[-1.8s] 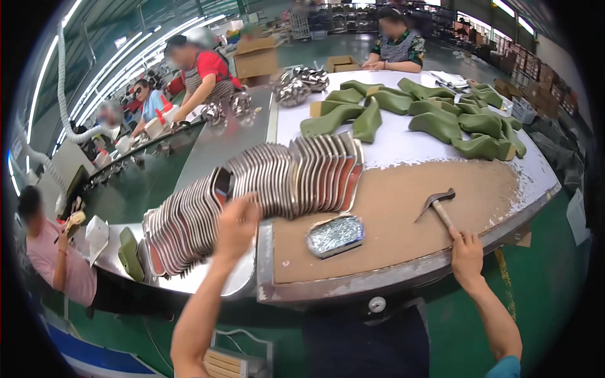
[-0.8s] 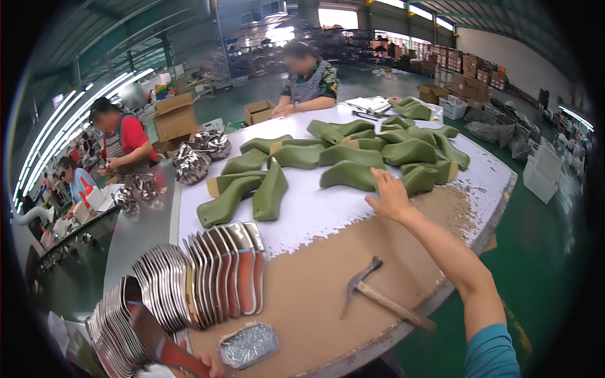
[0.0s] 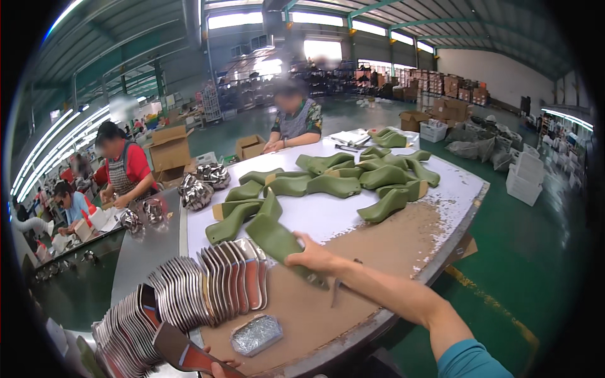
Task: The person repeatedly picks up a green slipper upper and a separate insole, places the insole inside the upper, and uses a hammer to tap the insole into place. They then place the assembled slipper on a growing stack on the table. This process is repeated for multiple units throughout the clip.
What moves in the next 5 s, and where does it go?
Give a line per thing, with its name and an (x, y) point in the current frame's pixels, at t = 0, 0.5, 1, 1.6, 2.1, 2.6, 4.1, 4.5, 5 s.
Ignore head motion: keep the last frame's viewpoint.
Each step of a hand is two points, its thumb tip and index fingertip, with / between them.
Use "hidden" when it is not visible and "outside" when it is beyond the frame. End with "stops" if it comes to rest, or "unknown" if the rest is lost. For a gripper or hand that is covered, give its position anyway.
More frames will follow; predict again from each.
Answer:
wooden-handled hammer: (361, 290) (361, 290) (361, 290) (361, 290) (361, 290) (361, 290) (349, 368) (371, 344) (380, 351)
green shoe last: (281, 243) outside outside outside outside outside outside outside outside
silver-edged insole: (187, 353) (227, 362) (285, 366) outside outside outside outside outside outside
left hand: (213, 363)/(205, 352) outside outside/(216, 350) outside (240, 349)/(236, 336) (247, 328)/(242, 326) outside/(312, 375) outside/(299, 375) outside/(299, 375)
right hand: (287, 263)/(293, 237) outside (341, 376)/(331, 340) outside/(307, 374) outside/(306, 370) outside/(305, 373) outside/(377, 369) (404, 369)/(398, 352) (409, 374)/(406, 356)

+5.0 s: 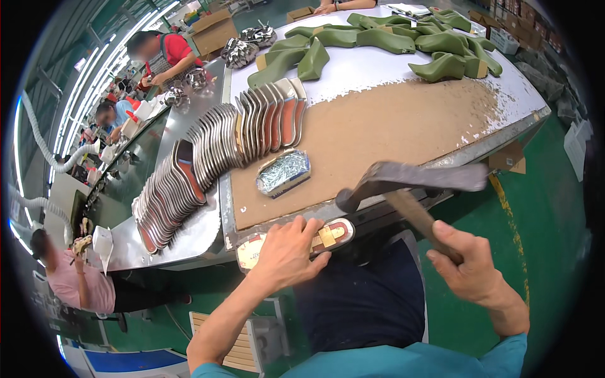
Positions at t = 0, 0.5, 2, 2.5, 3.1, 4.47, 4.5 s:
wooden-handled hammer: (408, 208) (429, 193) (366, 255) (405, 137) (384, 129) stops
green shoe last: (297, 250) (291, 254) (289, 256) (152, 213) (133, 246) (127, 242) (127, 242)
left hand: (326, 255)/(318, 225) (326, 253)/(315, 227) (328, 254)/(314, 225) (158, 203)/(150, 186) (145, 251)/(142, 257) (282, 129)/(276, 123) (265, 127)/(261, 121)
right hand: (431, 257)/(435, 223) (441, 241)/(444, 217) (402, 266)/(395, 246) (433, 158)/(425, 140) (442, 154)/(436, 139) (423, 164)/(418, 148) (424, 164)/(418, 149)

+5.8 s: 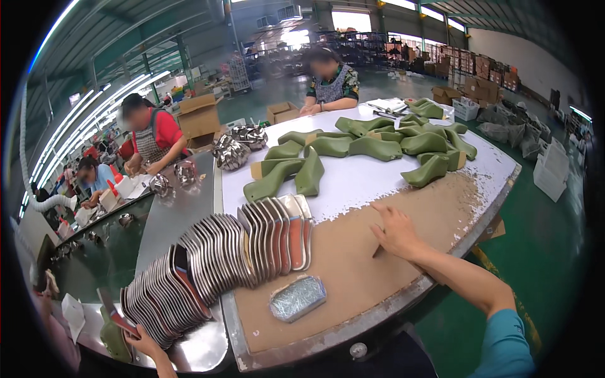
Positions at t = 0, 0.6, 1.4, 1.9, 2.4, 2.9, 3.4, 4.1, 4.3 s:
green shoe last: (309, 174) (312, 167) (361, 275) (328, 362) (325, 369) (322, 373) (320, 366) (328, 359) (332, 358)
silver-edged insole: (117, 317) (119, 329) (180, 334) (294, 319) (311, 355) (309, 361) (312, 352) (318, 349) (318, 351)
left hand: (133, 326)/(125, 328) (135, 340)/(126, 342) (192, 347)/(161, 336) (286, 359)/(316, 331) (264, 372)/(249, 354) (263, 376)/(250, 363) (297, 287)/(291, 281) (343, 342)/(344, 330) (341, 345)/(343, 335)
right hand: (373, 227)/(373, 205) (309, 192)/(312, 176) (410, 288)/(373, 279) outside/(363, 347) (365, 355)/(357, 340) (360, 357)/(350, 344) (356, 358)/(349, 344) stops

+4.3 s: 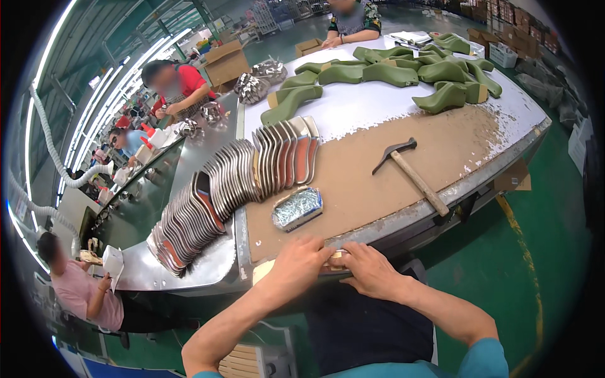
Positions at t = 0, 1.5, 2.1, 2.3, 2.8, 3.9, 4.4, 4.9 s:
wooden-handled hammer: (410, 174) (371, 232) (424, 218) (413, 224) (375, 215) (381, 259) (378, 228) (395, 171)
green shoe last: (317, 271) (305, 275) (315, 273) (315, 273) (307, 279) (308, 281) (310, 283) (131, 237)
left hand: (328, 260)/(332, 250) (342, 262)/(339, 254) (336, 278)/(326, 251) (337, 279)/(327, 252) (332, 285)/(323, 258) (332, 284)/(322, 260) (335, 283)/(325, 258) (128, 237)/(125, 234)
right hand: (346, 283)/(336, 261) (407, 266)/(396, 237) (439, 269)/(439, 233) (438, 271)/(436, 236) (426, 254)/(415, 217) (408, 289)/(410, 256) (400, 253)/(394, 230) (427, 192)/(416, 179)

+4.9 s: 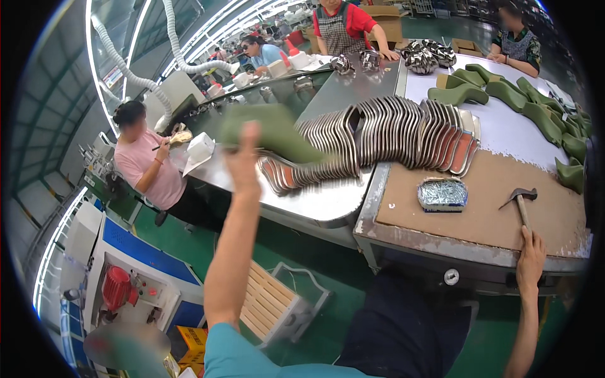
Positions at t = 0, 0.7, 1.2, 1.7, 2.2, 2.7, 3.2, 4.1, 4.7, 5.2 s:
green shoe last: (269, 132) (240, 167) (248, 166) hidden hidden hidden hidden hidden hidden hidden
green shoe last: (570, 175) (570, 175) (570, 175) (570, 175) (561, 176) (561, 191) (565, 213) (436, 264) (417, 266) (420, 274)
silver-edged insole: hidden hidden hidden (446, 137) (461, 142) (474, 104) (480, 179) (442, 220) (410, 248) (414, 257)
silver-edged insole: hidden hidden hidden hidden (462, 130) (471, 152) stops
left hand: (256, 131)/(248, 128) (239, 183)/(229, 178) (458, 164)/(457, 146) (436, 148)/(429, 142) (449, 153)/(441, 150) (462, 115)/(462, 110) (466, 205)/(468, 199) (409, 251)/(432, 248) (379, 237)/(371, 217) (408, 201)/(412, 185)
right hand: (528, 246)/(527, 228) (531, 247)/(530, 232) (517, 247)/(519, 230) (548, 216)/(556, 198) (564, 184)/(566, 172) (557, 219)/(569, 188) (555, 224)/(560, 214) (429, 307)/(445, 276) (442, 279)/(449, 246) (447, 286)/(451, 252)

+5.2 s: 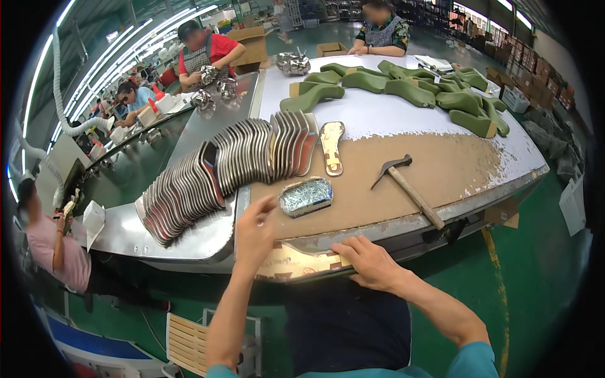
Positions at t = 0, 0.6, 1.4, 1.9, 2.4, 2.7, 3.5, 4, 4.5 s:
wooden-handled hammer: (407, 188) (407, 188) (407, 188) (414, 200) (390, 250) (427, 235) (417, 242) (394, 245) (399, 250)
green shoe last: (307, 276) (303, 275) (309, 268) (315, 269) (314, 267) (316, 266) (314, 267) stops
left hand: (273, 214)/(273, 198) (304, 186)/(301, 183) (338, 252)/(339, 247) (345, 257)/(343, 254) (349, 261)/(345, 256) (338, 279)/(335, 245) (339, 278)/(337, 250) (340, 277)/(335, 250) (336, 279)/(328, 248)
right hand: (350, 274)/(334, 245) (345, 276)/(333, 249) (390, 220)/(392, 196) (420, 230)/(419, 207) (415, 276)/(414, 251) (430, 275)/(436, 244) (427, 285)/(429, 255) (411, 283)/(412, 253) (412, 286)/(413, 256)

